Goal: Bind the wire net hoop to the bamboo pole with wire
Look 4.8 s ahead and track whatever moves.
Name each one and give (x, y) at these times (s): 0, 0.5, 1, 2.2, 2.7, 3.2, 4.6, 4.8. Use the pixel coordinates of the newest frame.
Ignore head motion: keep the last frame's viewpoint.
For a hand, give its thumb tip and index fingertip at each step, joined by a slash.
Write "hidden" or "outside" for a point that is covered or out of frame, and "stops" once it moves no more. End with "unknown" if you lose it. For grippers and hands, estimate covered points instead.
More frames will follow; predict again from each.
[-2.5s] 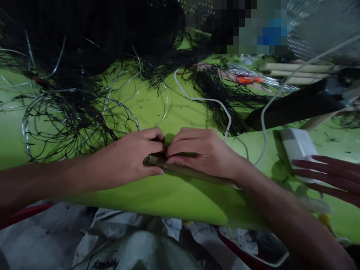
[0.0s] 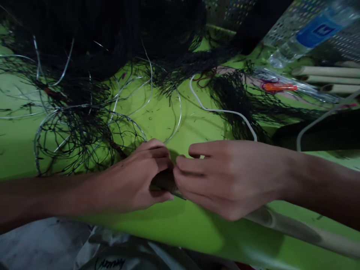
bamboo pole with wire net hoop: (256, 215) (247, 232) (214, 211) (218, 193) (225, 191) (222, 195) (188, 176) (191, 178)
left hand: (173, 193)/(171, 180) (170, 193)/(164, 186) (169, 191)/(172, 178) (169, 181)/(169, 164) (169, 182)/(171, 162) (168, 184)/(172, 164) (166, 180)/(161, 167) (166, 180)/(162, 167)
right hand: (183, 190)/(190, 183) (178, 183)/(189, 186) unknown

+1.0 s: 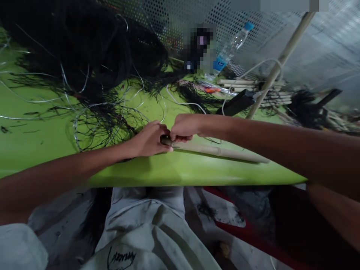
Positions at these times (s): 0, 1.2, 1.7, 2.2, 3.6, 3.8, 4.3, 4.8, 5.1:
bamboo pole with wire net hoop: (197, 149) (197, 144) (200, 142) (199, 143) (180, 138) (182, 138) (182, 138) (181, 137) (180, 135)
left hand: (172, 148)/(171, 143) (170, 144)/(167, 137) (170, 144)/(169, 135) (170, 145)/(169, 135) (168, 144)/(164, 138) (168, 144)/(164, 138) (167, 139)/(165, 136) (159, 145)/(165, 130) unknown

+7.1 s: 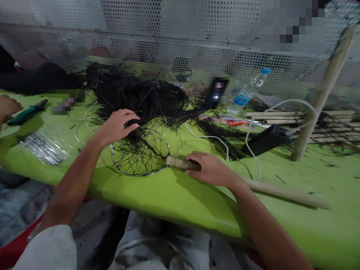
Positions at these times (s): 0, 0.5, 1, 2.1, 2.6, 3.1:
bamboo pole with wire net hoop: (195, 167) (194, 170) (196, 175) (248, 197) stops
green and black pliers: (28, 113) (28, 113) (28, 113) (67, 116) hidden (325, 129)
short piece of thin silver wire: (119, 106) (135, 119) (134, 121) hidden hidden hidden
left hand: (138, 124)/(139, 120) (126, 117)/(130, 122) (125, 119)/(131, 125) (89, 108)/(84, 103) (146, 94)/(154, 89) (222, 187)/(227, 165)
right hand: (188, 171)/(188, 165) (183, 173)/(186, 169) (183, 178)/(192, 177) (199, 169)/(195, 148) (184, 185)/(208, 128) (324, 109)/(297, 67)

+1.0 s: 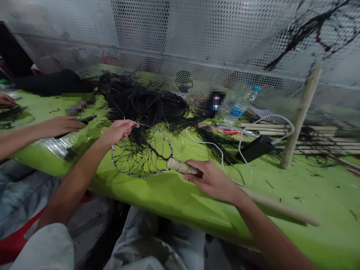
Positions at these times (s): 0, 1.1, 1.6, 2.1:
bamboo pole with wire net hoop: (194, 172) (234, 189) stops
green and black pliers: (84, 121) (90, 117) hidden (265, 134)
left hand: (134, 122)/(138, 128) (104, 111)/(100, 106) (161, 105)/(164, 101) (214, 180)/(220, 164)
right hand: (183, 175)/(191, 176) (197, 169)/(194, 151) (185, 175)/(205, 133) (279, 123)/(265, 95)

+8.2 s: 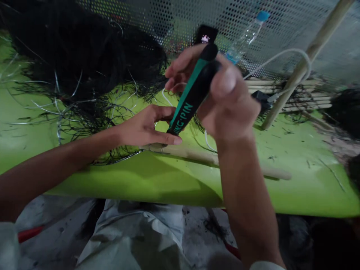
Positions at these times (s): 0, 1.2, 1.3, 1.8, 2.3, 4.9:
green and black pliers: (190, 97) (186, 95) (186, 93) (180, 96) hidden (191, 110)
right hand: (167, 61)/(166, 79) (171, 51)/(184, 58) (165, 45)/(188, 63) (199, 50)/(159, 55) unknown

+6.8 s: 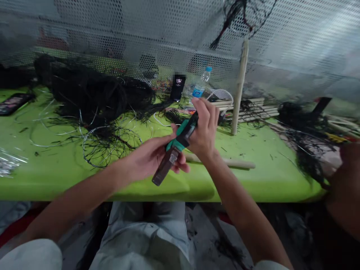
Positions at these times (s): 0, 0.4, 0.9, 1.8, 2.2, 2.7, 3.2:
bamboo pole with wire net hoop: (192, 157) (192, 157) (192, 157) (180, 163) (180, 164) (179, 169) (181, 170)
green and black pliers: (180, 140) (177, 160) (193, 147) (182, 148) (183, 147) (179, 150) (173, 150)
left hand: (177, 132)/(184, 145) (178, 157)/(190, 174) (157, 190)/(164, 185) (151, 154)/(153, 150) (149, 154)/(150, 152) (149, 155)/(150, 155) (149, 159)/(150, 154)
right hand: (180, 125)/(189, 104) (183, 142)/(179, 129) (206, 154)/(192, 134) (197, 146)/(180, 135) (198, 147)/(177, 132) (197, 146)/(174, 134) (188, 141)/(167, 135)

